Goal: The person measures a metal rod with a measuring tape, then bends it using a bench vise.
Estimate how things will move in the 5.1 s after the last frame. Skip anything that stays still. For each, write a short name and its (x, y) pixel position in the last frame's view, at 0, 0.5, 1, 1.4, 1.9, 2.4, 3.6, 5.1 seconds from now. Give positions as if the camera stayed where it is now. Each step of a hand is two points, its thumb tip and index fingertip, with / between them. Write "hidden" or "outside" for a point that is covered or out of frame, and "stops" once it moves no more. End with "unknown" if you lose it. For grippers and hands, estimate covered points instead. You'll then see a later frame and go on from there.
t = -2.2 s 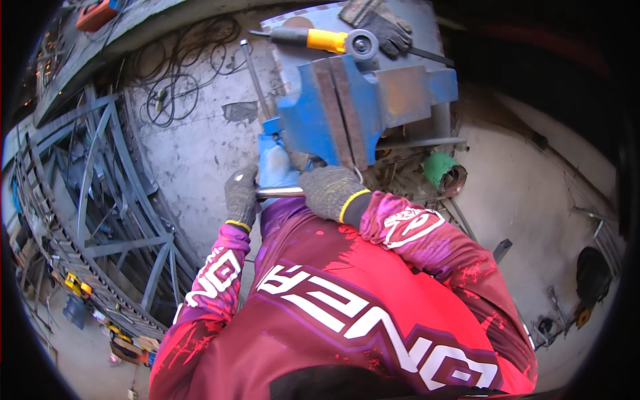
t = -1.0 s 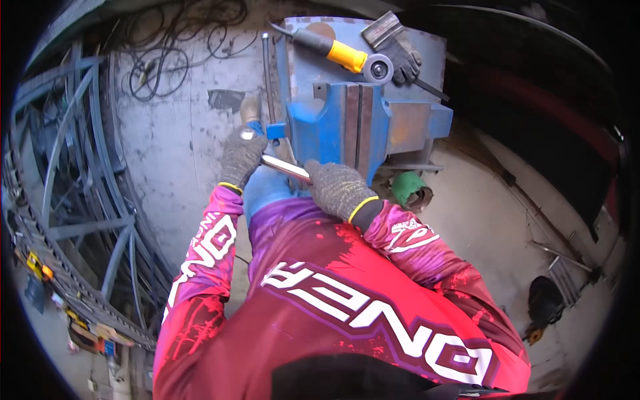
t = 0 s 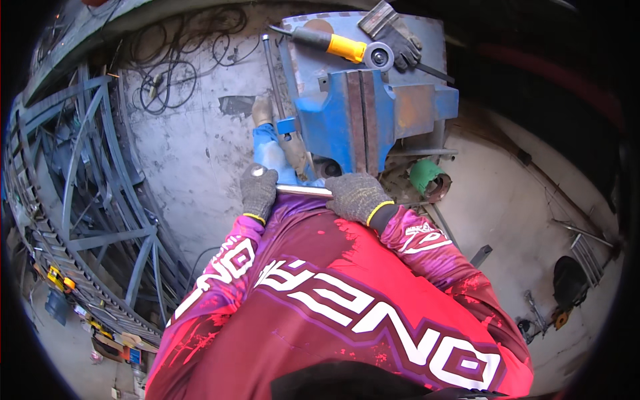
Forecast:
shiny steel pipe: (302, 191) (305, 189) (308, 190) (310, 186) (315, 185) (317, 176) (312, 196) (304, 191)
left hand: (271, 175)/(266, 175) (280, 171)/(274, 172) (285, 171)/(281, 174) (285, 168)/(283, 170) (296, 166)/(292, 167) (300, 163)/(298, 162) (279, 177)/(276, 180) (278, 175)/(275, 175)
right hand: (335, 202)/(335, 190) (338, 195)/(336, 191) (338, 197)/(338, 195) (337, 197)/(340, 190) (341, 195)/(344, 189) (340, 192)/(343, 187) (344, 198)/(346, 179) (332, 207)/(334, 189)

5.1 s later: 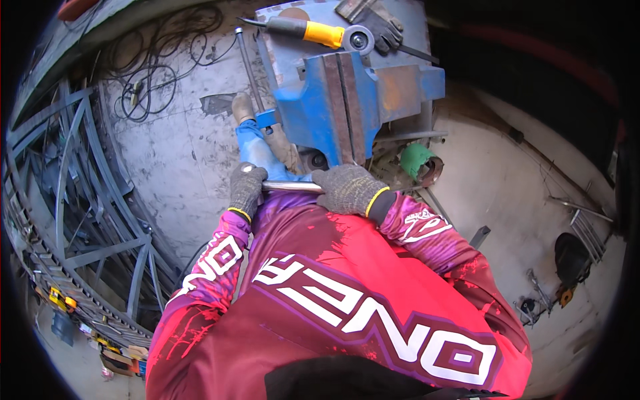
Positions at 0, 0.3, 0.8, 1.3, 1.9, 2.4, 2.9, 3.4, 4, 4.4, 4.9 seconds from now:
shiny steel pipe: (291, 186) (295, 182) (299, 183) (303, 185) (303, 183) (295, 180) (296, 178) (304, 182) (307, 182) stops
left hand: (263, 172)/(260, 172) (267, 166)/(264, 171) (276, 172)/(272, 169) (281, 166)/(276, 167) (277, 170)/(272, 169) (270, 173)/(268, 169) (268, 173)/(268, 169) (275, 168)/(270, 166) (279, 163)/(277, 168) (284, 166)/(283, 167) (284, 167)/(283, 169)
right hand: (320, 200)/(321, 181) (325, 196)/(326, 180) (332, 189)/(332, 182) (334, 188)/(335, 182) (334, 193)/(336, 182) (327, 190)/(327, 180) (325, 193)/(329, 176) (335, 195)/(338, 177) (337, 196)/(338, 181) (336, 199)/(342, 186) (339, 191)/(341, 184)

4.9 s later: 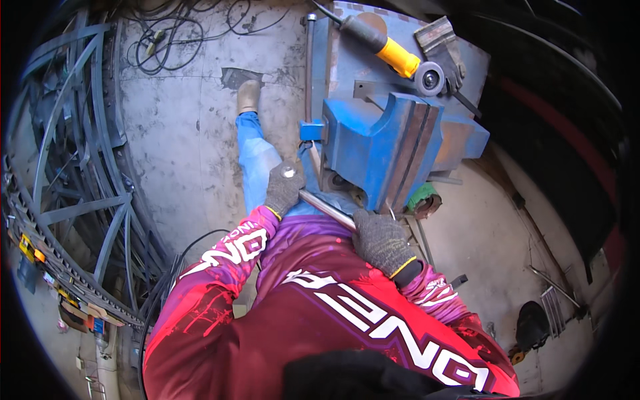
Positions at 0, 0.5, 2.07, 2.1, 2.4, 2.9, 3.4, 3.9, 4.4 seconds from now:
shiny steel pipe: (326, 208) (334, 204) (266, 189) (261, 188) (234, 181) (138, 83) (397, 48) (408, 65) hidden
thin bent metal rod: (392, 213) (394, 210) (377, 229) stops
left hand: (302, 178)/(300, 180) (309, 176)/(306, 174) (225, 160)/(221, 162) (218, 158)/(213, 160) (183, 131)/(177, 132) (60, 73)/(61, 80) (332, 11)/(322, 19) (360, 38)/(354, 33) (367, 57)/(365, 53)
right hand: (359, 227)/(362, 220) (361, 234)/(366, 221) (402, 224)/(410, 206) (400, 223)/(408, 204) (396, 213)/(404, 198) (386, 219)/(393, 202) (357, 220)/(374, 199) (360, 216)/(382, 204) (342, 211)/(346, 203)

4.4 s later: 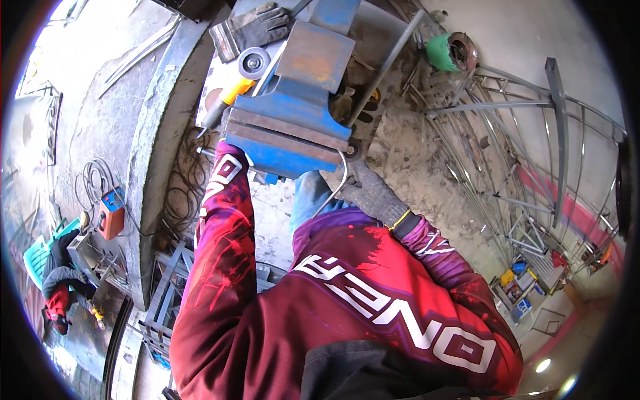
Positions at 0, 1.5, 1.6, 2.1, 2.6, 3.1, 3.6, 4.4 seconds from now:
thin bent metal rod: (341, 183) (332, 164) (332, 163) (329, 179) (345, 185) (350, 187) stops
bench vise handle bar: (231, 167) (231, 167) (231, 167) (231, 167) (234, 159) (239, 164) (238, 165) (249, 163)
left hand: (242, 107)/(242, 103) (323, 171)/(318, 164) (326, 164)/(320, 160) (240, 174)/(242, 171) (184, 143)/(197, 142) (192, 141)/(199, 145) (192, 140)/(199, 146) (204, 144)/(206, 147)
right hand: (340, 188)/(338, 180) (377, 149)/(371, 139) (372, 154)/(366, 145) (344, 165)/(333, 175) (354, 168)/(345, 176) (359, 173)/(354, 180) (362, 172)/(355, 184) (357, 177)/(354, 188)

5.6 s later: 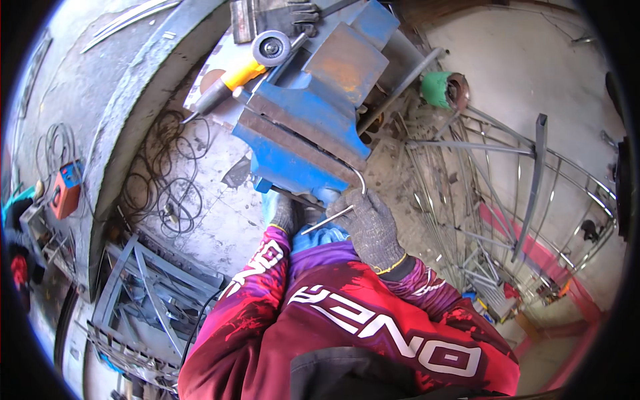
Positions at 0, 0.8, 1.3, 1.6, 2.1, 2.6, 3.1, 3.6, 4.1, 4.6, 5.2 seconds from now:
thin bent metal rod: (355, 201) (420, 208) (418, 229) (383, 186) (370, 191) (365, 182) (368, 174) (375, 179) (363, 180) (396, 209) (360, 183)
bench vise handle bar: (295, 197) (282, 216) hidden hidden hidden hidden hidden hidden hidden hidden hidden
left hand: (287, 187)/(306, 191) (264, 204)/(274, 207) (334, 216)/(332, 185) (376, 228)/(370, 224) (360, 263)/(390, 204) (377, 259)/(367, 259) (380, 250)/(374, 242) (368, 227)/(354, 214) (364, 214)/(352, 204) (355, 242)/(367, 193) (332, 212)/(322, 210)
right hand: (358, 194)/(348, 200) (423, 226)/(413, 223) (436, 231)/(419, 236) (435, 199)/(419, 194) (413, 186)/(401, 189) (369, 205)/(359, 204) (368, 201)/(361, 201) (353, 215)/(342, 210) (360, 171)/(355, 167) (406, 203)/(401, 208) (378, 190)/(368, 182)

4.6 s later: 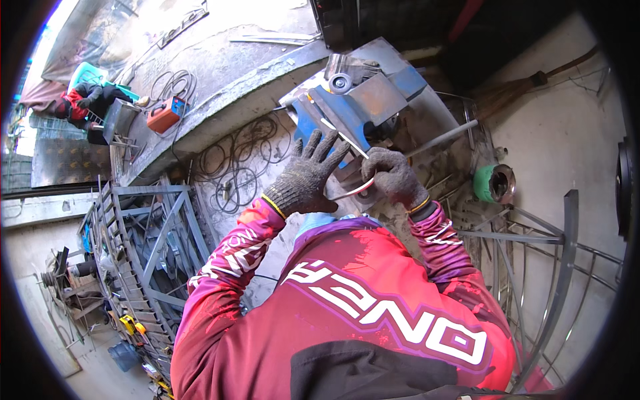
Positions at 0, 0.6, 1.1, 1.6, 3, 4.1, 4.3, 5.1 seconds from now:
thin bent metal rod: (368, 175) (356, 165) (345, 153) (347, 150) (348, 152) (357, 145) (367, 143) (351, 164)
left hand: (332, 199)/(344, 143) (330, 183)/(326, 183) (332, 166)/(329, 166) (328, 167)/(326, 164) (328, 169)/(325, 165) (333, 171)/(328, 172) (339, 175)/(337, 175) (344, 167)/(344, 163)
right hand: (379, 177)/(372, 175) (365, 169)/(359, 159) (355, 156)/(350, 147) (368, 145)/(368, 134) (369, 168)/(368, 156) (372, 150)/(360, 155) (372, 152)/(360, 159) (364, 182)/(359, 184)

